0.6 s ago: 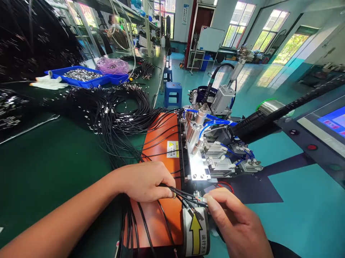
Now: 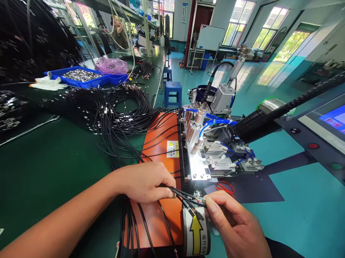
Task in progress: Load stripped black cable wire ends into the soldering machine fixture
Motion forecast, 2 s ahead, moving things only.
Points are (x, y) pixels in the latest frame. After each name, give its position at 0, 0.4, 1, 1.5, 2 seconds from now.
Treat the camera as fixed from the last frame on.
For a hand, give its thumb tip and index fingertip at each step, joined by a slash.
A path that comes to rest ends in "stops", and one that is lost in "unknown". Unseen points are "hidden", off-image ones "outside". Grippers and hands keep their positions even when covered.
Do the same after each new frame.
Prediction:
bunch of black cables with stripped ends: (181, 194) (182, 193) (184, 197) (184, 202) (183, 198)
left hand: (172, 196)/(161, 198) (173, 195)/(163, 199) (182, 200)/(186, 206) (176, 201)/(184, 210) (178, 197)/(183, 207)
right hand: (206, 202)/(202, 209) (229, 203)/(221, 213) (222, 205)/(216, 214) (223, 215)/(219, 214) (223, 216)/(219, 212)

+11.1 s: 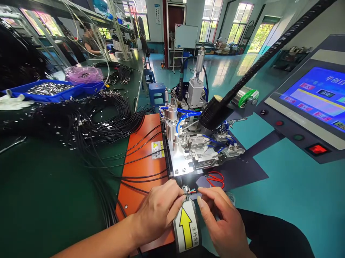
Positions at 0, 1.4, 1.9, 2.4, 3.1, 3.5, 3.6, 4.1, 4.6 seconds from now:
bunch of black cables with stripped ends: (185, 193) (183, 192) (186, 197) (186, 198) (185, 198) (187, 201) (187, 201) (187, 197) (186, 196)
left hand: (182, 198)/(181, 202) (181, 197)/(180, 203) (184, 201)/(183, 205) (184, 203)/(184, 206) (184, 203)/(182, 209) (183, 213)/(185, 211) (183, 213)/(187, 208) (181, 207)/(188, 206) (181, 204)/(188, 204)
right hand: (203, 201)/(198, 193) (198, 212)/(193, 191) (194, 203)/(192, 208) (194, 199)/(193, 200) (190, 195)/(189, 202) (192, 200)/(199, 213) (193, 200)/(200, 212) (199, 191)/(201, 203) (195, 190)/(199, 204)

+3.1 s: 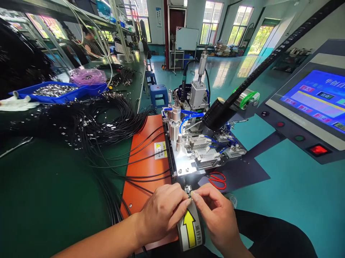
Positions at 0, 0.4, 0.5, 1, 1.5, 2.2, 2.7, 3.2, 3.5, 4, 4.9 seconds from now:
bunch of black cables with stripped ends: (189, 197) (190, 200) (190, 200) (190, 196) (190, 195) (186, 188) stops
left hand: (187, 202)/(186, 207) (186, 211)/(189, 209) (187, 211)/(191, 207) (185, 205)/(192, 204) (185, 203)/(191, 203) (178, 196)/(187, 192) (179, 196)/(187, 193) (179, 196)/(187, 194) (180, 196)/(184, 199) (180, 196)/(188, 194) (183, 197)/(191, 191)
right hand: (193, 194)/(192, 201) (195, 199)/(202, 212) (197, 198)/(203, 211) (202, 190)/(204, 202) (198, 189)/(202, 203) (193, 183)/(192, 193) stops

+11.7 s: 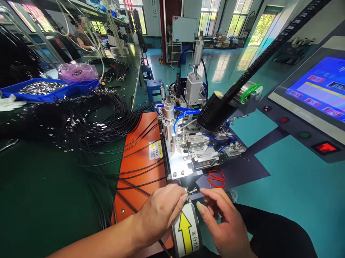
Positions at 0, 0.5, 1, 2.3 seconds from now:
left hand: (184, 198)/(186, 204) (185, 196)/(183, 206) (185, 197)/(183, 206) (186, 202)/(181, 212)
right hand: (202, 205)/(199, 193) (199, 212)/(197, 189) (200, 207)/(193, 197) (196, 191)/(194, 201)

